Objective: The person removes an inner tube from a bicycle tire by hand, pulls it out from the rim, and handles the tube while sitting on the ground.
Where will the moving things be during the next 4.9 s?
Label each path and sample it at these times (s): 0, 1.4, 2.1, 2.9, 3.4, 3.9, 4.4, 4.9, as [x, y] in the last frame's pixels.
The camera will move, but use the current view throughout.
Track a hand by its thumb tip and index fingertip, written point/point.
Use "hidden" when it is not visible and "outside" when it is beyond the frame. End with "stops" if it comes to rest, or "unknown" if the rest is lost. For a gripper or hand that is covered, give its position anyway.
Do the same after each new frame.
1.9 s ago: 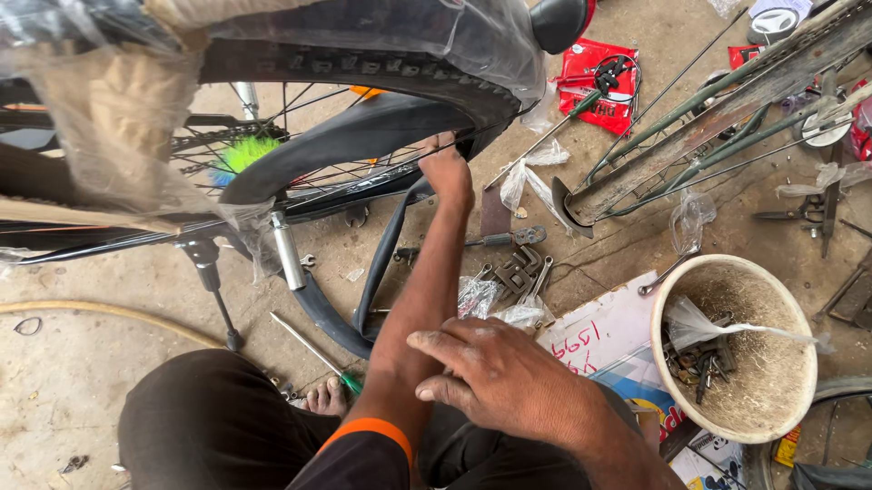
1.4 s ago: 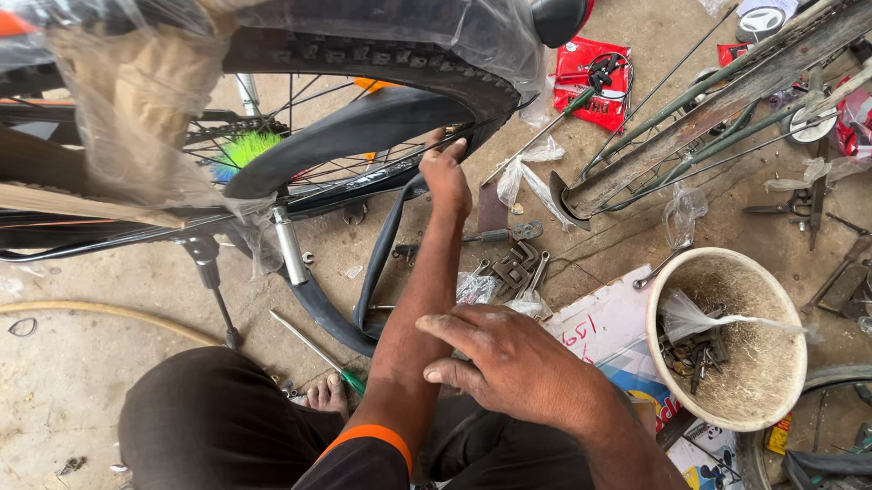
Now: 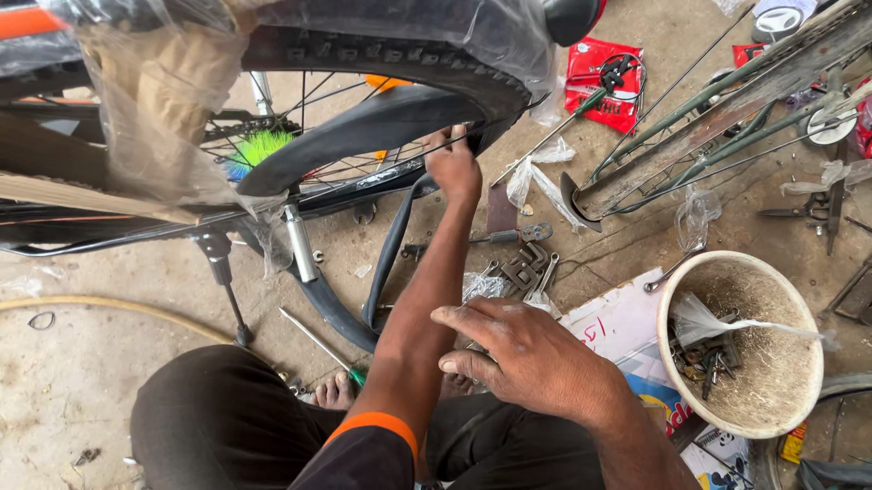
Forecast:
left hand: [460, 126]/[457, 130] [444, 139]/[457, 146] [429, 149]/[457, 161] [441, 142]/[461, 142] [456, 127]/[458, 122] [463, 128]/[460, 133] [464, 117]/[463, 115] [457, 189]/[452, 201]
right hand: [446, 369]/[443, 312] [441, 367]/[436, 315] [448, 361]/[444, 308] [456, 360]/[446, 311] [474, 349]/[464, 304] [624, 237]/[621, 235] [607, 238]/[603, 231] [602, 239]/[597, 229]

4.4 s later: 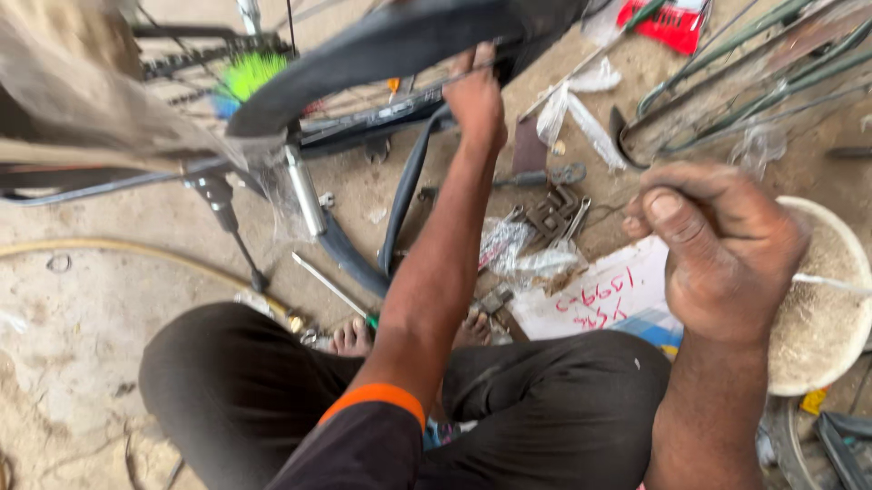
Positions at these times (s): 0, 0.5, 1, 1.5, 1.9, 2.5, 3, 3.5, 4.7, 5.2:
black rubber inner tube: [420, 152] [417, 150] [417, 150] [422, 144] [444, 122] [477, 202] [401, 280] [376, 308] [361, 264] [324, 222]
left hand: [485, 39]/[484, 36] [475, 128]/[469, 143] [473, 157]/[455, 136] [528, 116]/[508, 78] [442, 135]/[437, 132] [473, 291]/[469, 291] [407, 442]/[399, 432] [386, 357]/[381, 280] [372, 310]/[367, 299] [337, 244]/[309, 215]
right hand: [659, 200]/[653, 191] [651, 201]/[646, 188] [639, 204]/[633, 192] [628, 206]/[624, 186] [592, 208]/[587, 190] [517, 145]/[526, 164] [409, 216]/[395, 225] [391, 242]/[372, 235] [398, 223]/[382, 231] [442, 208]/[440, 194]

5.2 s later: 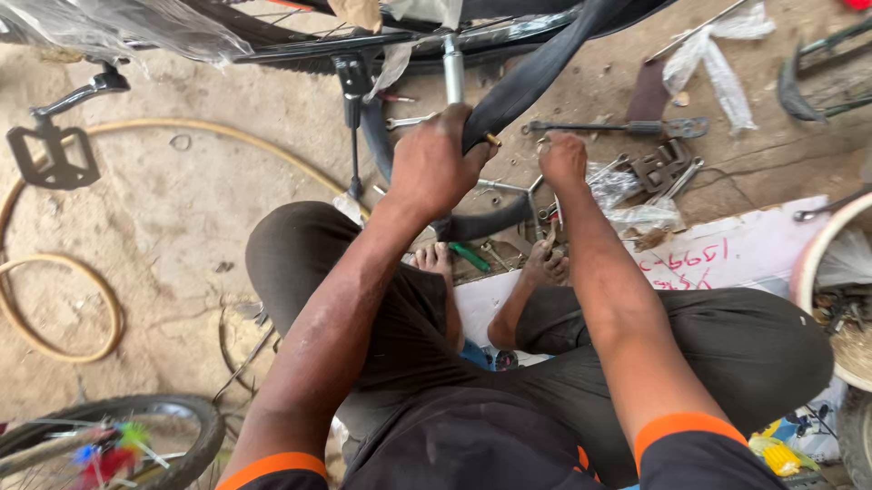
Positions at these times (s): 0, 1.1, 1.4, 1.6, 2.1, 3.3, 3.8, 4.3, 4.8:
black rubber inner tube: [488, 120] [531, 98] [534, 96] [529, 101] [529, 106] [521, 105] [522, 101] [527, 102] [522, 108]
small metal valve tool: [544, 143] [572, 108] [558, 147] [550, 148] [547, 149] [549, 151] [541, 152] hidden hidden
left hand: [492, 146]/[469, 112] [510, 145]/[511, 120] [520, 151]/[520, 127] [521, 159]/[522, 134] [529, 163]/[527, 140] [548, 164]/[537, 147] [533, 162]/[529, 144] [532, 164]/[529, 145] [520, 167]/[526, 121]
right hand: [545, 149]/[546, 134] [584, 106]/[577, 100] [571, 164]/[561, 138] [562, 152]/[556, 138] [547, 146]/[548, 139] [557, 136]/[552, 132] [556, 149]/[554, 132] [535, 155]/[541, 143] [538, 140]/[547, 102]

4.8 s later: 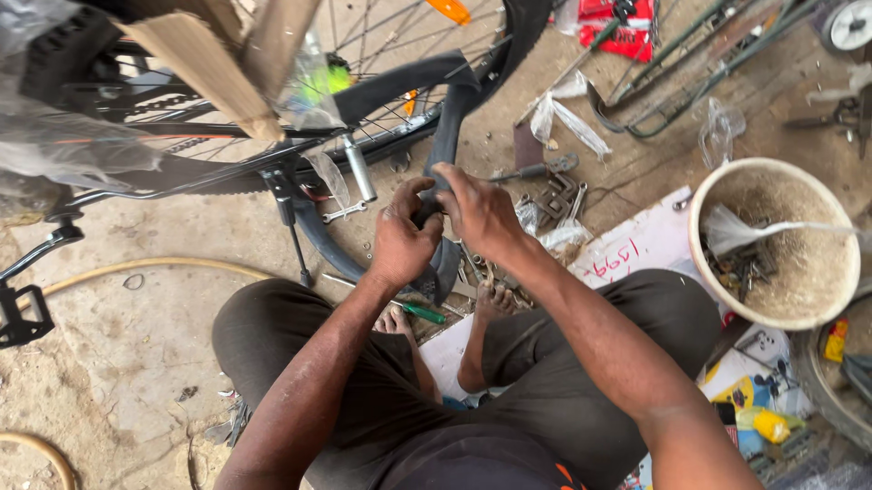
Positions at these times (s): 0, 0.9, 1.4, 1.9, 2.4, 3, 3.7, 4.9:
black rubber inner tube: [436, 184] [430, 172] [440, 181] [451, 190] [442, 208] [415, 235] [523, 105] [489, 115]
small metal valve tool: hidden [446, 194] [463, 195] [478, 196] hidden hidden hidden hidden
black and orange bicycle in plastic wrap: [272, 88] [272, 88] [272, 88] [272, 88] [272, 123] [263, 125] [286, 136] [270, 166]
left hand: [433, 218]/[427, 183] [431, 209]/[428, 177] [437, 215]/[429, 194] [430, 210]/[419, 181] [287, 144]/[276, 145] [290, 142]/[277, 142] [142, 139]/[116, 122] [179, 166]/[202, 159]
right hand: [443, 196]/[440, 168] [457, 194]/[449, 175] [442, 205]/[429, 186] [479, 184]/[475, 181] [464, 228]/[465, 222] [420, 264]/[427, 262] [558, 125]/[560, 108] [508, 128]/[521, 124]

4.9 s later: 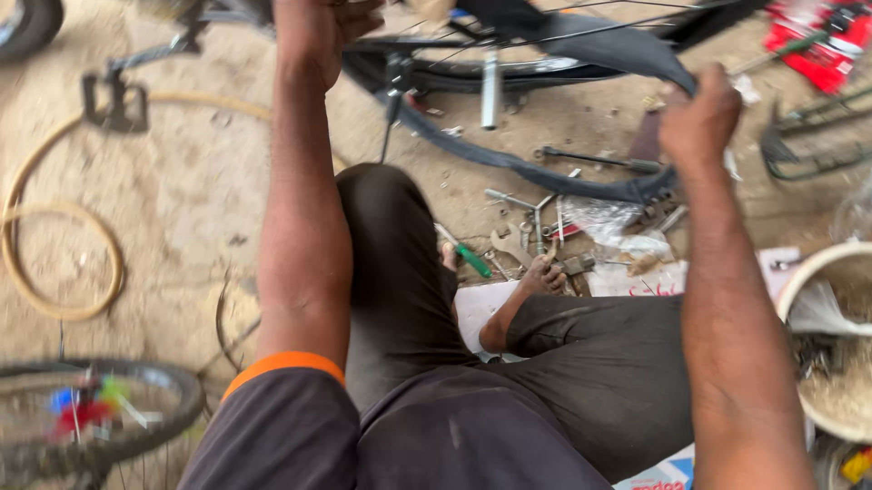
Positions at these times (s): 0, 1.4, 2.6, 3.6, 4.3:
black rubber inner tube: [661, 65] [617, 120] [629, 108] [621, 108] [614, 109]
yellow air hose with brass nozzle: [211, 99] [215, 110] [206, 188] [216, 175] [218, 180]
black and orange bicycle in plastic wrap: [416, 24] [431, 11] stops
left hand: outside [406, 233]/[403, 221] [558, 73]/[575, 98] [561, 91]/[569, 115] [560, 98]/[566, 119]
right hand: [674, 88]/[693, 89] [605, 147]/[601, 135] [607, 118]/[605, 108] [592, 129]/[596, 116] [584, 132]/[587, 125]

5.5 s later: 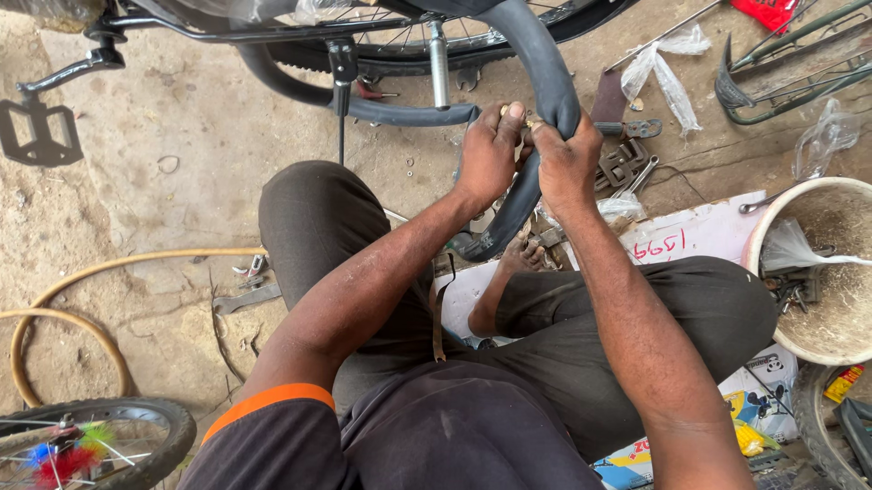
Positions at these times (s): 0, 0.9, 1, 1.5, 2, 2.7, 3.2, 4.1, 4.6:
black rubber inner tube: [556, 102] [560, 118] [559, 114] [562, 116] [560, 117] [555, 119] [617, 153] [614, 122] [759, 222]
yellow air hose with brass nozzle: [123, 260] [103, 257] [106, 263] [113, 265] [120, 263] [115, 257] [159, 165] stops
left hand: [518, 103]/[524, 120] [524, 120]/[523, 131] [524, 123]/[523, 136] [525, 120]/[528, 143] [521, 117]/[527, 132] [521, 122]/[516, 127] [592, 283]/[610, 241] [638, 128]/[636, 141] [685, 198]/[690, 206]
right hand: [538, 127]/[538, 116] [536, 145]/[545, 135] [536, 144]/[542, 132] [537, 142]/[545, 135] [536, 146]/[544, 140] [530, 150]/[537, 129] [651, 78]/[604, 74] [505, 183]/[495, 189] [682, 272]/[704, 208]

